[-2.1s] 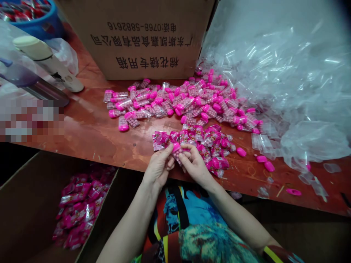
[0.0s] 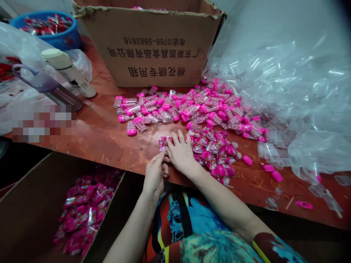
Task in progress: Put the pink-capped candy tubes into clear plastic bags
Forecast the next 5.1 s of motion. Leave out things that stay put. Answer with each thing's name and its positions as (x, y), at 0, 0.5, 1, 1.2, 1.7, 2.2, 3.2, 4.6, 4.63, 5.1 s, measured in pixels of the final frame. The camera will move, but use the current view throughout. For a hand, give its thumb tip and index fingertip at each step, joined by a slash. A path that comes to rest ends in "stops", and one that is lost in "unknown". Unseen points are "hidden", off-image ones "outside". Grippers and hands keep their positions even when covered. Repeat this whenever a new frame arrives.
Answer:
pink-capped candy tube: hidden hidden hidden hidden (191, 135) (188, 144) (184, 159) (185, 160) (185, 161) (183, 157)
pink printed plastic sleeve: hidden (165, 146) (175, 144) (172, 146) (167, 149) (169, 152) (173, 149) (176, 152) (176, 151) (177, 149)
left hand: (167, 151)/(167, 155) (169, 151)/(168, 159) (181, 147)/(175, 158) (178, 145)/(172, 155) (174, 145)/(170, 153) (172, 148)/(168, 156) (178, 149)/(176, 163) (183, 152)/(180, 163) stops
right hand: (167, 147)/(167, 139) (171, 154)/(166, 147) (186, 144)/(179, 138) (193, 125)/(193, 123) (186, 137)/(187, 132) (186, 145)/(187, 143) (181, 163)/(181, 149) (186, 164)/(185, 151) (187, 164)/(185, 151) (183, 163)/(182, 150)

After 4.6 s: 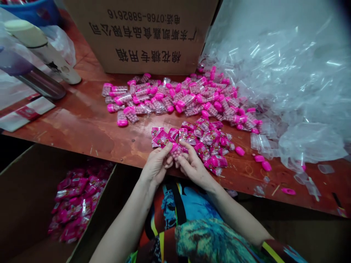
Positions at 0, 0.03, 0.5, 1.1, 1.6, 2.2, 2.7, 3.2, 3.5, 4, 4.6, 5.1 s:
pink printed plastic sleeve: (168, 143) (168, 143) (168, 140) (169, 143) (173, 145) (181, 149) hidden hidden hidden hidden hidden hidden
pink printed plastic sleeve: hidden hidden hidden hidden hidden hidden hidden (159, 137) (172, 136) (172, 136) (172, 139) (166, 134)
left hand: (174, 143)/(172, 155) (174, 143)/(172, 155) (174, 143)/(172, 154) (174, 146)/(173, 158) (180, 152)/(180, 163) (170, 148)/(176, 156) (158, 141)/(160, 149) (165, 140)/(164, 150) (180, 141)/(174, 150) (174, 139)/(170, 145) (175, 141)/(170, 148) (170, 137)/(164, 144)
right hand: (177, 156)/(177, 142) (179, 155)/(177, 143) (174, 154)/(174, 142) (175, 155)/(176, 140) (179, 155)/(177, 140) (191, 144)/(194, 130) (159, 140)/(158, 132) (168, 143)/(162, 135) (179, 140)/(173, 135) (205, 120)/(202, 123) (195, 115)/(198, 112) (193, 127)/(191, 121)

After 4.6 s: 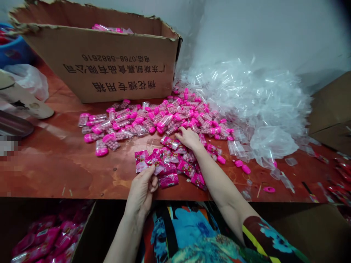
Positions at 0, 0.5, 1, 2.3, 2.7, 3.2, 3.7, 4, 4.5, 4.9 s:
pink-capped candy tube: hidden (174, 147) (166, 160) (164, 176) (164, 175) (163, 174) (162, 174) (161, 177) (162, 175) (162, 173)
pink printed plastic sleeve: (155, 163) (148, 160) (151, 164) (153, 166) (154, 164) (153, 164) (153, 166) (152, 172) (154, 170) (158, 172)
left hand: (158, 166)/(155, 172) (152, 162)/(147, 170) (155, 168)/(153, 174) (159, 167)/(161, 180) (161, 169)/(161, 176) (159, 169)/(160, 180) (159, 171)/(162, 182) (149, 165)/(147, 177) (160, 170)/(163, 186) (168, 176)/(169, 189)
right hand: (177, 134)/(179, 130) (173, 149)/(171, 142) (161, 167)/(162, 155) (164, 174)/(161, 162) (166, 177)/(164, 162) (166, 176)/(164, 163) (167, 176)/(163, 164) (167, 180)/(161, 169) (167, 176)/(164, 167) (168, 173)/(165, 166)

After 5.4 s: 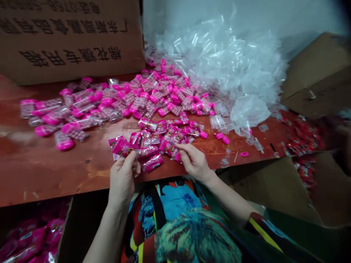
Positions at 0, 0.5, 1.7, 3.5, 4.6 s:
bunch of sleeved candy tubes: (166, 153) (175, 146) (187, 153) outside hidden
bunch of sleeved candy tubes: hidden hidden hidden (157, 143) (173, 129)
left hand: (137, 153)/(139, 161) (158, 152)/(154, 135) (171, 149)/(173, 141) unknown
right hand: (180, 156)/(174, 145) (187, 159)/(182, 152) (198, 153)/(192, 145) (92, 244)/(86, 243) (190, 133)/(188, 120)

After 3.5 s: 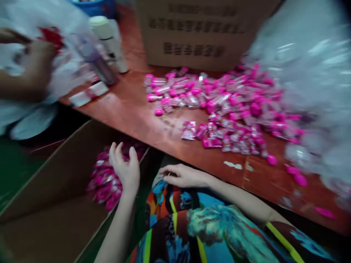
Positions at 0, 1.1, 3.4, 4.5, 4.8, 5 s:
bunch of sleeved candy tubes: (236, 137) (250, 132) (242, 125) (118, 156) hidden hidden
right hand: (163, 179)/(157, 175) (267, 145)/(272, 131) (239, 133)/(249, 123) (119, 158)/(114, 149) (165, 148)/(158, 146) (250, 137)/(246, 130)

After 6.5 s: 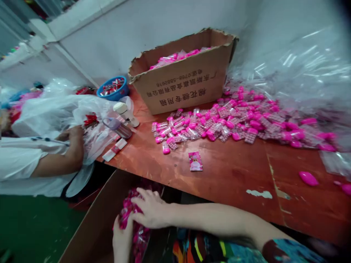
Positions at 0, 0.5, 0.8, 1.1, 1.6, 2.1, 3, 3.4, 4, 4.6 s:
flat pink printed sleeves: (195, 161) (195, 161) (195, 161) (195, 161) (195, 161) (195, 161) (195, 161) (195, 161) (201, 161) (213, 159)
loose pink cap: (308, 178) (308, 178) (308, 178) (308, 178) (308, 178) outside outside stops
loose pink cap: (347, 188) (347, 188) (347, 188) (347, 188) (347, 188) outside outside stops
right hand: (131, 220)/(131, 204) (243, 178)/(236, 174) (342, 177)/(328, 169) outside/(347, 168) outside outside outside outside (233, 159)/(227, 158) (218, 167)/(212, 155)

